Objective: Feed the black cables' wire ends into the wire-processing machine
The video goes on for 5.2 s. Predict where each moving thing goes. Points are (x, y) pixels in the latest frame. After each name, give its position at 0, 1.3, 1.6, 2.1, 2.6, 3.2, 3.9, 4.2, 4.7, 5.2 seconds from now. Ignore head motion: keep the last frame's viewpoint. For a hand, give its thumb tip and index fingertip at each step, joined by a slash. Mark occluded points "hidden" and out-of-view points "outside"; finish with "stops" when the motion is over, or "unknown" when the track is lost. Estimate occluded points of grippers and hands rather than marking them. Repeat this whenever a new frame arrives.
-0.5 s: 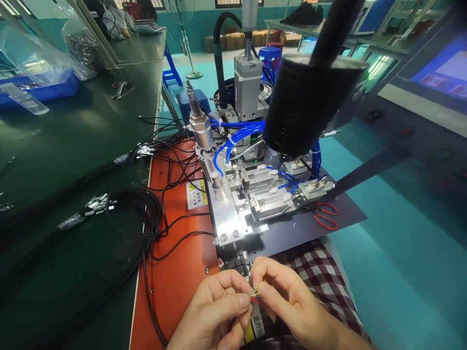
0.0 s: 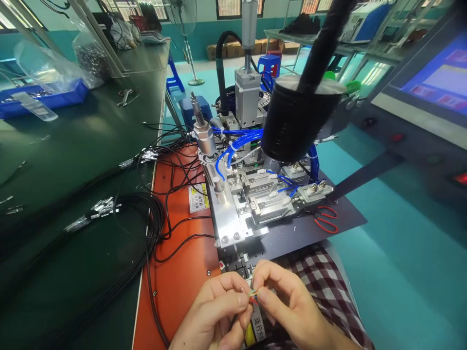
left hand: (251, 290)/(247, 301) (252, 280)/(247, 294) (248, 277)/(243, 291) (248, 276)/(243, 290) (245, 277)/(243, 291) (249, 282)/(245, 294) (249, 287)/(252, 290) (232, 276)/(244, 270) (224, 277)/(243, 258) (227, 277)/(244, 258)
right hand: (256, 289)/(257, 298) (249, 281)/(255, 287) (244, 285)/(250, 298) (244, 278)/(251, 287) (245, 280)/(253, 292) (255, 283)/(254, 296) (251, 278)/(259, 291) (254, 253)/(261, 265) (249, 249)/(255, 262) (250, 250)/(256, 262)

